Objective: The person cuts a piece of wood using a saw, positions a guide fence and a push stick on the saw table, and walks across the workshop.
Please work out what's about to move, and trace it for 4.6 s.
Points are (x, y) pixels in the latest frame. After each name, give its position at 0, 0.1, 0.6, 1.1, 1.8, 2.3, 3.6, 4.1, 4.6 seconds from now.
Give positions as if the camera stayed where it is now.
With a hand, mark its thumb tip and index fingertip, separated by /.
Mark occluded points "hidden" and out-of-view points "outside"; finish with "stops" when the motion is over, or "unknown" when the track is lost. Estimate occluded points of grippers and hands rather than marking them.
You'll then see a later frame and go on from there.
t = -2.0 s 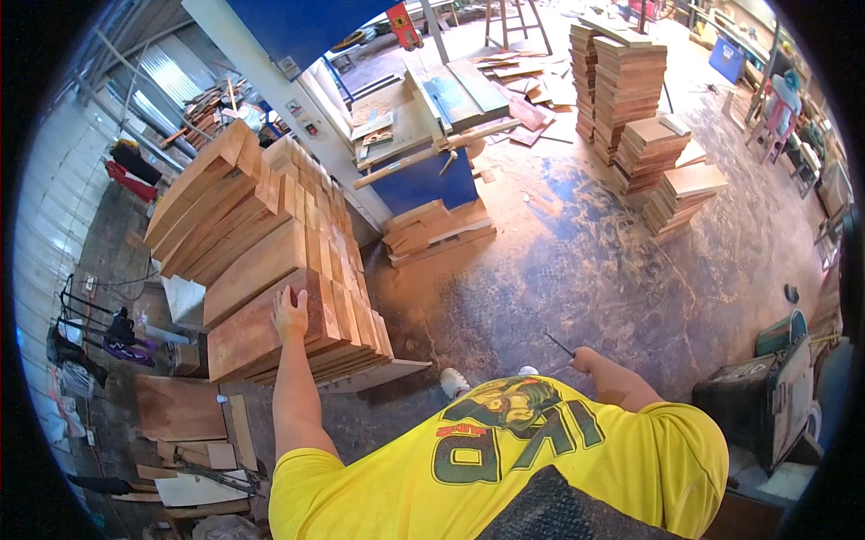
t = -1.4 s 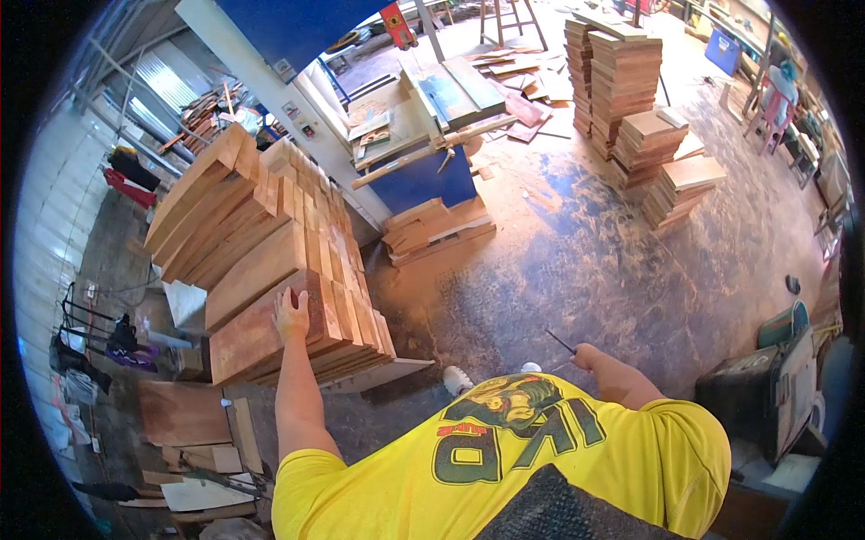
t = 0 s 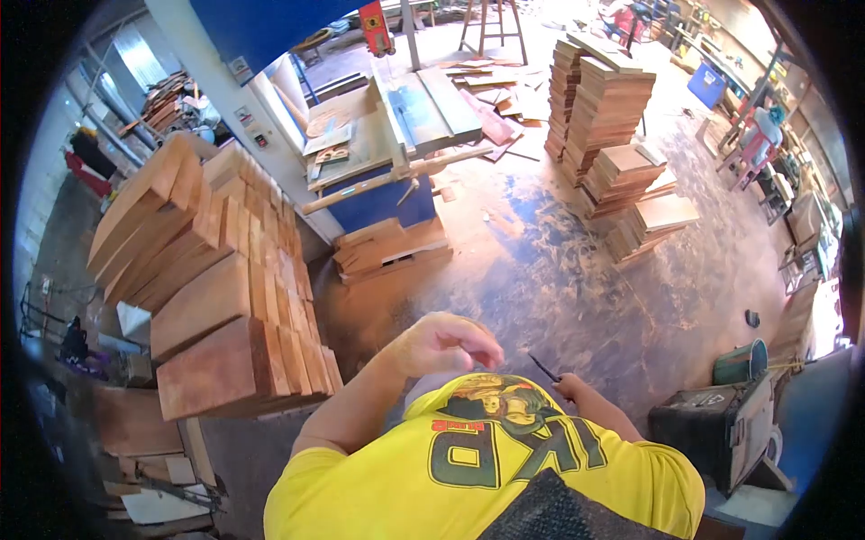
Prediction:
black plastic push stick: (545, 369) (549, 364) (550, 313) (548, 262) (517, 247) (524, 262) (521, 251) stops
left hand: (466, 365)/(492, 355) (449, 353)/(502, 342) (391, 110)/(412, 117) (465, 147)/(474, 140) (365, 200)/(353, 180) (365, 195)/(357, 193) stops
right hand: (551, 386)/(557, 385) (553, 377)/(558, 375) (543, 318)/(547, 316) (563, 277)/(567, 278) (530, 268)/(534, 263) (533, 282)/(537, 279) (531, 270)/(535, 266) stops

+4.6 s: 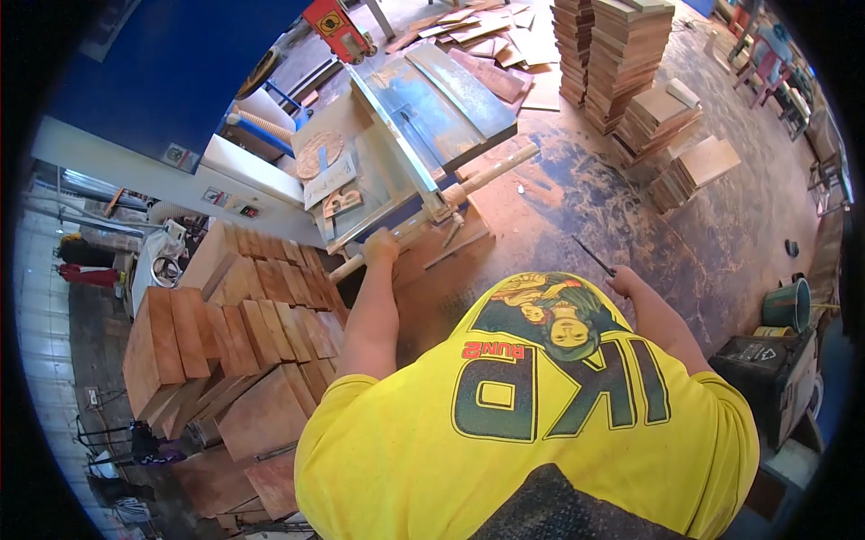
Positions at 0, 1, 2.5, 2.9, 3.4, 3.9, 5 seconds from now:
black plastic push stick: (593, 256) (592, 263) (591, 265) (591, 264) (594, 268) (605, 247) (476, 75)
left hand: (394, 241)/(388, 237) (400, 242)/(386, 238) (404, 243)/(387, 238) (399, 241)/(388, 238) (398, 239)/(388, 237) (397, 240)/(388, 237) (512, 318)/(497, 321)
right hand: (607, 280)/(610, 273) (603, 288)/(606, 281) (603, 290)/(605, 285) (604, 290)/(606, 285) (605, 292)/(610, 289) (613, 277)/(624, 277) (532, 104)/(527, 102)

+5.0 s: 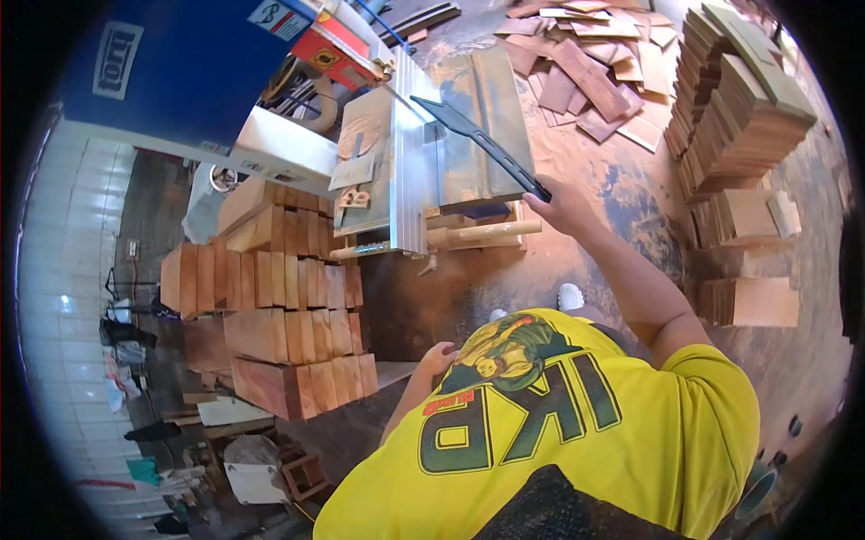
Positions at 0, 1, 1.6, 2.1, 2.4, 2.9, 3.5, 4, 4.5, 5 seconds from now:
black plastic push stick: (481, 140) (472, 123) (472, 124) (473, 124) (472, 124) (472, 124) (467, 127) (511, 163) (495, 229) (497, 250)
left hand: (458, 353)/(452, 345) (461, 349)/(449, 342) (459, 347)/(448, 340) (460, 346)/(449, 339) (461, 347)/(451, 340) (462, 346)/(452, 338) (457, 341)/(448, 335) (450, 335)/(444, 331) (387, 215)/(391, 192) (351, 214)/(347, 172)
right hand: (529, 197)/(534, 187) (525, 166)/(535, 161) (526, 165)/(537, 161) (526, 166)/(537, 163) (526, 165)/(538, 163) (525, 165)/(537, 161) (522, 167)/(533, 159) (565, 223)/(558, 219) (555, 285)/(534, 288) (552, 291)/(534, 303)

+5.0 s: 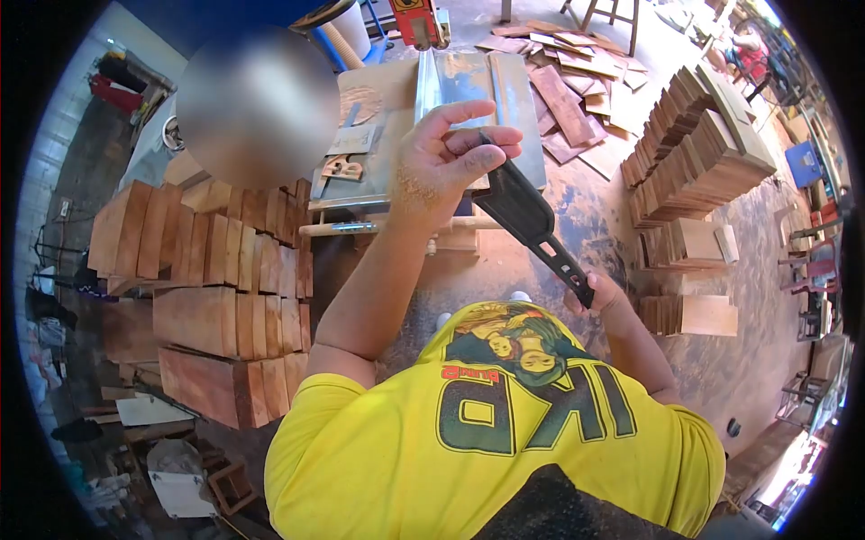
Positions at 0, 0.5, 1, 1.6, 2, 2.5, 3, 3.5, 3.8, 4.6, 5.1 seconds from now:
black plastic push stick: (537, 235) (527, 235) (494, 267) (481, 255) (489, 234) (495, 234) (489, 236) (491, 236) hidden hidden (492, 238)
left hand: (496, 149)/(487, 105) (460, 161)/(477, 153) (415, 230)/(432, 229) (411, 225)/(419, 221) (429, 211)/(411, 201) (430, 207)/(415, 196) stops
right hand: (594, 275)/(564, 289) (592, 273)/(560, 278) (561, 286)/(547, 287) (545, 277)/(544, 280) (545, 261)/(546, 257) (548, 260)/(549, 258) (541, 273)/(545, 265) (543, 271)/(548, 264) unknown

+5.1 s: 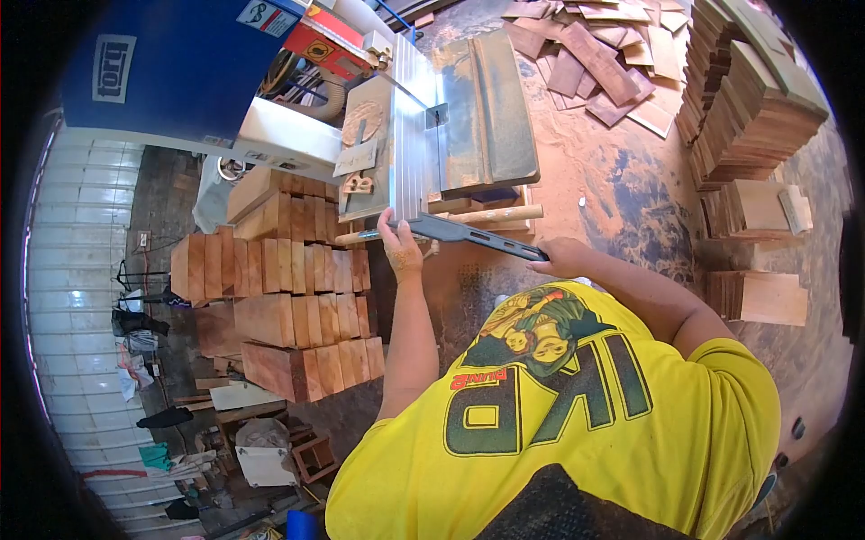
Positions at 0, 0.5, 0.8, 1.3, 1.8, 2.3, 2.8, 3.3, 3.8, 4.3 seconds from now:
black plastic push stick: (474, 236) (474, 236) (474, 236) (474, 236) (477, 235) (582, 176) (638, 256) (639, 244) (641, 254) (633, 247)
right hand: (530, 267)/(547, 261) (530, 267)/(546, 260) (530, 267)/(546, 260) (530, 267)/(546, 260) (536, 270)/(551, 261) (604, 246)/(613, 247) (648, 304)/(656, 309) (650, 292)/(659, 297) (653, 298)/(663, 306) (644, 290)/(656, 298)

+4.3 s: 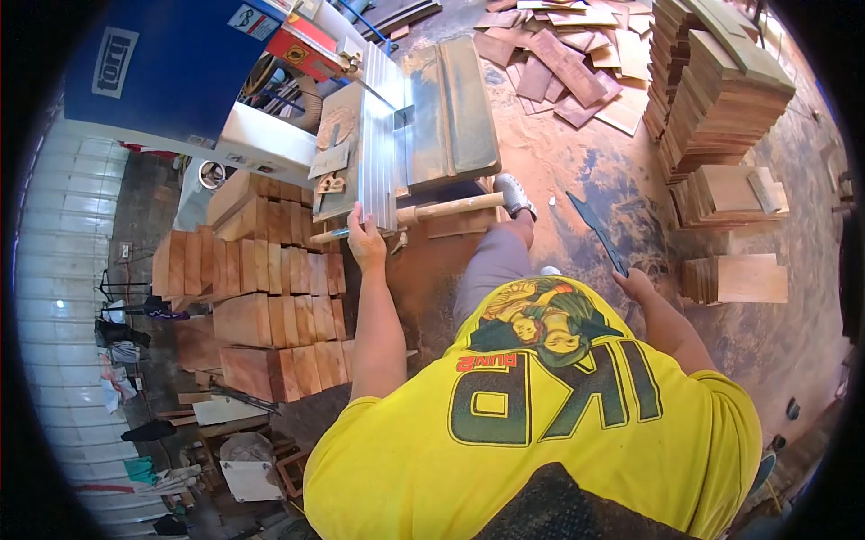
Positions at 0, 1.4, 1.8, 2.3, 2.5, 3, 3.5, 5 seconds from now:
black plastic push stick: (599, 232) (596, 226) (597, 240) (586, 214) (568, 179) (493, 96) (446, 76) (399, 130)
left hand: (368, 215)/(357, 204) (368, 215)/(358, 204) (367, 215)/(358, 204) (368, 212)/(358, 205) (365, 204)/(358, 203) (380, 181)/(361, 182) (371, 183)/(358, 188) (370, 191)/(358, 174)
right hand: (613, 272)/(627, 281) (611, 266)/(625, 276) (613, 281)/(626, 288) (600, 257)/(613, 264) (582, 226)/(594, 231) (533, 138)/(542, 138) (487, 102)/(485, 86) (432, 169)/(434, 163)

